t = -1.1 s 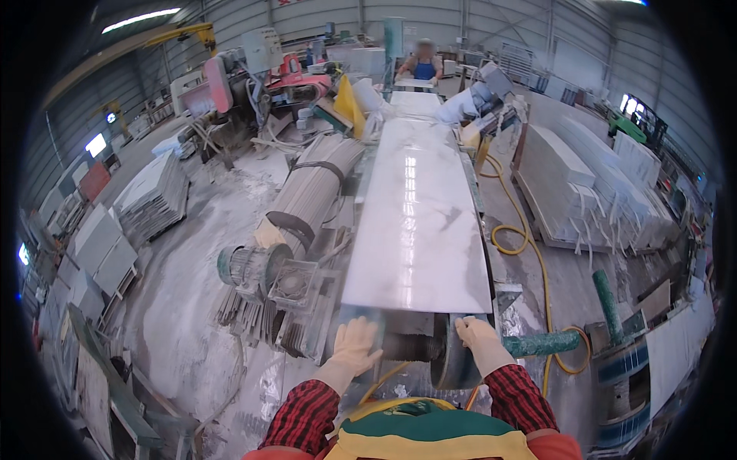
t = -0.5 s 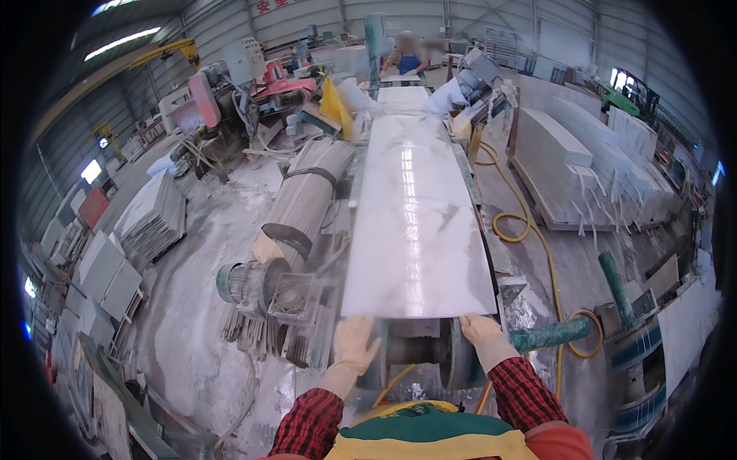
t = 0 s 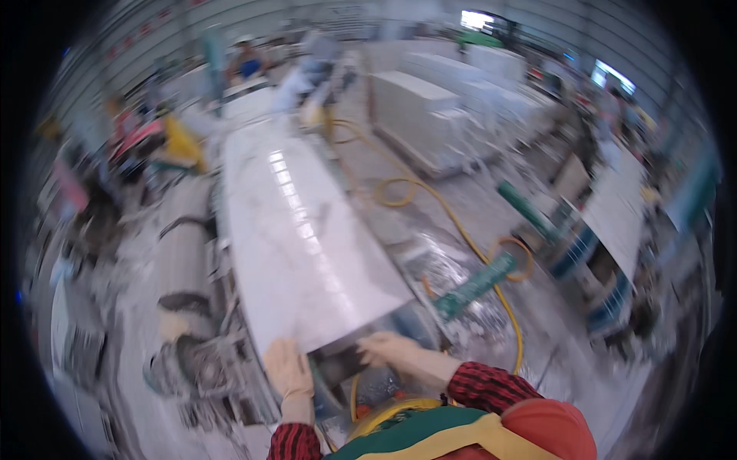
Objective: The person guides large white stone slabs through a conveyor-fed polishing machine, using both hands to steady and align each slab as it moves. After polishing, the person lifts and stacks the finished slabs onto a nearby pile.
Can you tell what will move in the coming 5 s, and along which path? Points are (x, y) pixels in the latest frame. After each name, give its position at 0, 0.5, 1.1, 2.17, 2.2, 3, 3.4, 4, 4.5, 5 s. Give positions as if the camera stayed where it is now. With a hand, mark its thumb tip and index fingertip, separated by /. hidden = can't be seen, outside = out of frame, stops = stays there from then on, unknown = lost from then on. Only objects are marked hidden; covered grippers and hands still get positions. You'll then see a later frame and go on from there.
large white marble slab: (302, 230) (314, 233) (294, 253) (296, 245) (297, 246) (298, 248) (298, 247) (299, 252) (301, 253) (300, 258)
left hand: (303, 356)/(290, 342) (294, 362)/(284, 346) (305, 370)/(296, 350) (296, 336)/(277, 316) (296, 336)/(277, 316) (304, 343)/(291, 321) (304, 344)/(292, 322) (305, 348)/(293, 327) unknown
right hand: (359, 341)/(360, 351) (325, 323)/(324, 322) (338, 332)/(337, 328) (354, 307)/(354, 277) (354, 307)/(354, 277) (356, 309)/(354, 281) (359, 310)/(356, 285) (360, 313)/(357, 287) (365, 311)/(359, 291) (367, 314)/(362, 292)

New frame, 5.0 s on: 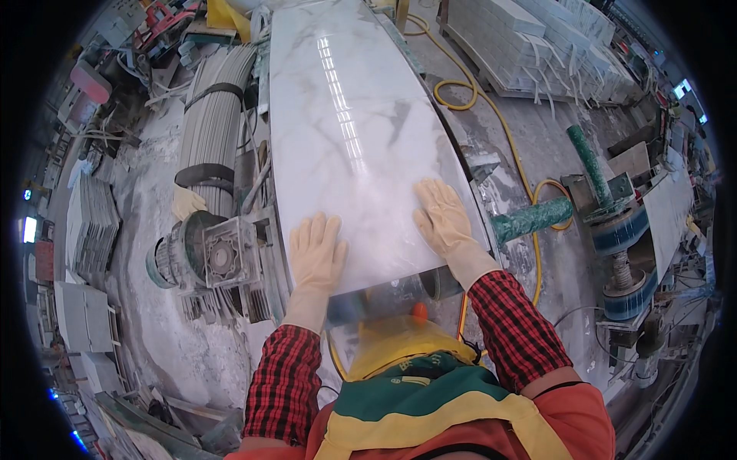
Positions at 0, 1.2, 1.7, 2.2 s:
right hand: (419, 212)/(420, 185) (416, 226)/(421, 195) (418, 231)/(423, 199) (418, 235)/(423, 203)

